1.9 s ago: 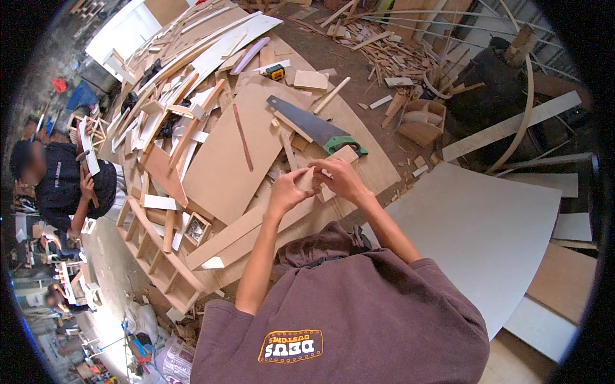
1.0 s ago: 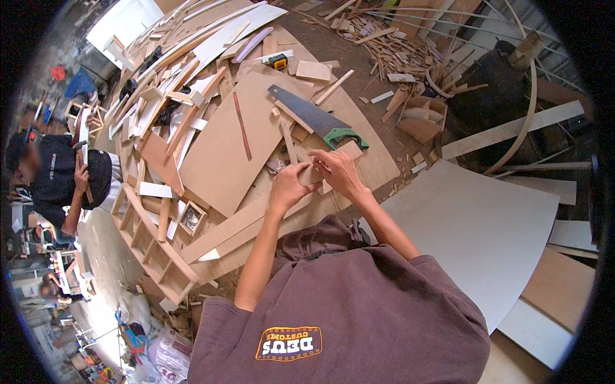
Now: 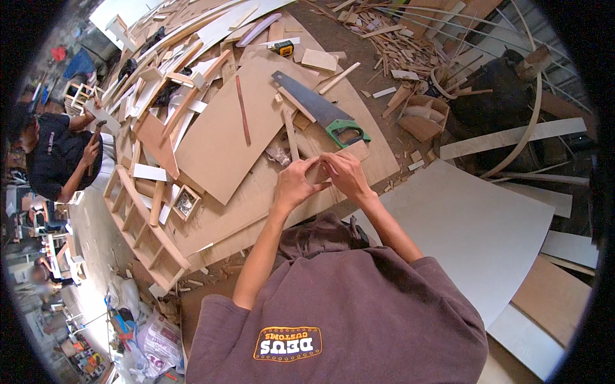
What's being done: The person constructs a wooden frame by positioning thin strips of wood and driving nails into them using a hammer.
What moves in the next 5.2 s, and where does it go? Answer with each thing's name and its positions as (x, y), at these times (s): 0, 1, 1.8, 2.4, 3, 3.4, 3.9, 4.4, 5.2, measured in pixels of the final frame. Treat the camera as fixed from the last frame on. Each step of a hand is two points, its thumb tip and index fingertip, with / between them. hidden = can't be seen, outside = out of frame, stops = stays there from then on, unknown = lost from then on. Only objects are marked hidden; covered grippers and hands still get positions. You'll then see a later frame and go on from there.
long wooden strip frame: (267, 206) (263, 209) (266, 220) (270, 210) (275, 205) stops
hammer with wooden handle: hidden hidden hidden hidden (297, 152) (317, 136) (357, 109) (341, 164) (341, 166)
short thin wooden strip: (290, 135) (290, 135) (290, 135) (290, 135) (290, 135) (301, 138) (350, 139) stops
left hand: (323, 183)/(317, 159) (315, 167)/(317, 161) (323, 174)/(323, 170) (320, 177)/(318, 174) (319, 177)/(317, 175) (319, 176)/(316, 175) (318, 173)/(315, 172) stops
right hand: (325, 165)/(323, 157) (327, 169)/(319, 162) (335, 175)/(326, 167) (333, 159)/(326, 152) (301, 165)/(294, 147) (314, 144)/(321, 143) (360, 117)/(360, 118) (350, 174)/(347, 159) (349, 176)/(346, 161)

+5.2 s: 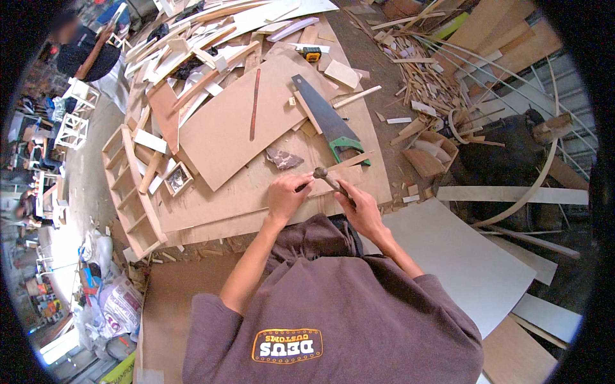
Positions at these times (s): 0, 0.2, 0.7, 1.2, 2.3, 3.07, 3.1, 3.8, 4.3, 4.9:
hammer with wooden handle: (333, 183) (332, 183) (332, 183) (335, 183) (341, 188) (336, 184) (337, 184) (329, 182) (328, 182) (353, 172)
left hand: (312, 183)/(310, 180) (312, 183)/(310, 179) (311, 184)/(308, 181) (313, 182)/(310, 179) (316, 198)/(307, 175) (314, 180)/(311, 175) (314, 180)/(311, 175) (313, 181)/(310, 176) (313, 179)/(311, 173) (317, 197)/(309, 174)
right hand: (338, 195)/(339, 180) (339, 196)/(339, 180) (338, 197)/(336, 179) (339, 197)/(338, 179) (341, 199)/(341, 181) (340, 197)/(341, 180) (340, 197)/(341, 180) (337, 197)/(337, 178) (337, 196)/(337, 176) (348, 187)/(350, 167)

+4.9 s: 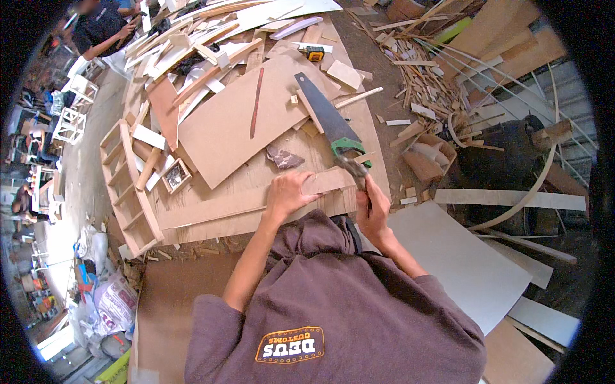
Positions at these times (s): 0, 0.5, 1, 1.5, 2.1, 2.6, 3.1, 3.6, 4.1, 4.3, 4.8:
hammer with wooden handle: (357, 174) (334, 191) (328, 191) (325, 209) (334, 198) (327, 145) (321, 152) (333, 174) (310, 210) (332, 173) (323, 178)
left hand: (318, 198)/(310, 175) (318, 196)/(309, 175) (320, 194)/(310, 174) (317, 195)/(310, 175) (318, 188)/(314, 172) (310, 176)/(310, 169) (311, 186)/(306, 171) (297, 194)/(299, 170) (300, 191)/(298, 170) (305, 195)/(299, 173) (305, 196)/(298, 172)
right hand: (351, 189)/(354, 168) (343, 200)/(340, 180) (339, 204)/(335, 186) (342, 211)/(335, 199) (346, 204)/(344, 190) (333, 157)/(338, 148) (328, 165)/(333, 154) (341, 196)/(338, 179) (332, 207)/(325, 193) (340, 191)/(337, 175) (344, 189)/(341, 173)

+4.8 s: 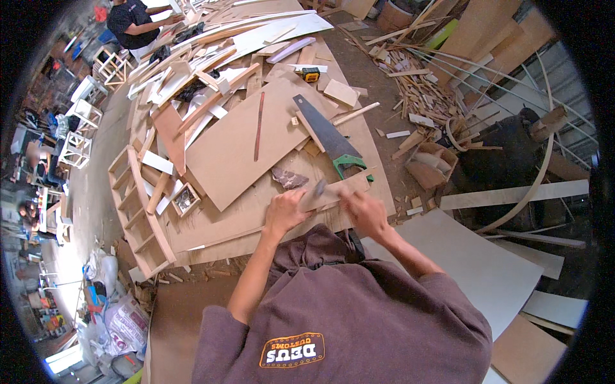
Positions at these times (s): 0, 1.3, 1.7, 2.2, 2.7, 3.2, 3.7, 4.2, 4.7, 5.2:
long wooden strip frame: (259, 221) (262, 219) (261, 224) (261, 225) (259, 225) (259, 223) (263, 220) (270, 216) (271, 215) (278, 215)
hammer with wooden handle: (327, 195) (322, 178) (322, 177) (320, 180) (318, 174) (328, 179) (324, 160) (322, 162) stops
left hand: (311, 213)/(303, 191) (292, 188)/(288, 190) (282, 191)/(279, 187) (280, 193)/(279, 188) (281, 190)/(281, 186) (282, 190)/(282, 186) (294, 190)/(289, 185) (317, 199)/(314, 194) stops
right hand: (348, 204)/(344, 189) (335, 179)/(330, 171) (331, 169)/(328, 170) (328, 171)/(322, 171) (327, 167)/(322, 166) (337, 171)/(332, 169) (336, 188)/(330, 158) (332, 190)/(328, 158) stops

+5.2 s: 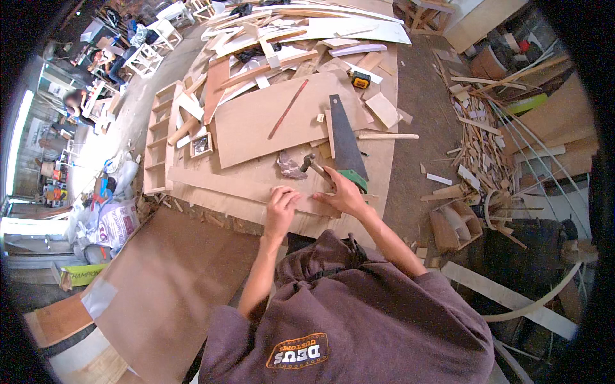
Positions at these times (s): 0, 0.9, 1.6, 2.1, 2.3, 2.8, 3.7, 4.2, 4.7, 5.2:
long wooden strip frame: (256, 193) (256, 189) (252, 189) (252, 192) (254, 190) (256, 192) (236, 189) (226, 192) (228, 184) (235, 188)
hammer with wooden handle: (319, 170) (314, 171) (314, 168) (311, 174) (311, 174) (312, 175) (272, 150) (223, 128) (216, 125) (216, 125)
left hand: (298, 196)/(295, 191) (295, 195)/(294, 193) (296, 194)/(295, 190) (297, 195)/(296, 193) (297, 192)/(296, 190) (309, 197)/(309, 194) (209, 179)/(205, 173) (190, 167)/(199, 168) stops
right hand: (314, 195)/(325, 166) (314, 198)/(323, 170) (315, 197)/(326, 167) (316, 198)/(324, 171) (317, 196)/(325, 170) (318, 197)/(325, 171) (296, 168)/(297, 155) (253, 144)/(250, 131) (218, 152)/(219, 151) (210, 144)/(213, 144)

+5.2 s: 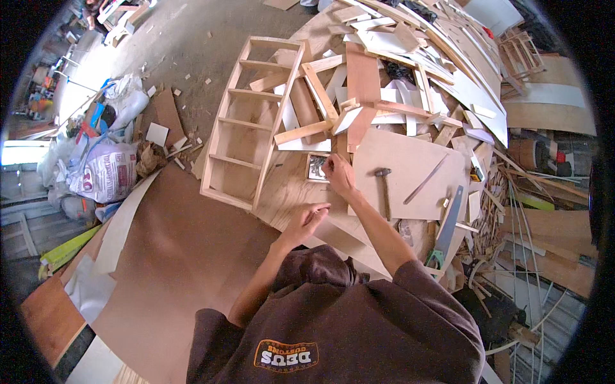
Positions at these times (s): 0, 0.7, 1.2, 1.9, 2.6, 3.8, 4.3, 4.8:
hammer with wooden handle: (384, 187) (384, 187) (388, 179) (445, 300) (436, 285) (434, 291) (437, 292) (442, 291)
small metal nail: (325, 165) (387, 199) (371, 189) (418, 269) (421, 270) (422, 273) hidden hidden
left hand: (323, 210)/(326, 206) (383, 195)/(388, 193) (359, 186)/(368, 184) (416, 271)/(414, 266) (420, 273)/(420, 268) (419, 275)/(421, 272) (410, 285)/(424, 269) (410, 285)/(419, 269)
right hand: (326, 165)/(328, 165) (396, 203)/(384, 204) (375, 186)/(384, 176) (440, 296)/(439, 295) (430, 288)/(429, 283) (428, 294)/(436, 285) (431, 295)/(440, 286) (433, 294)/(443, 286)

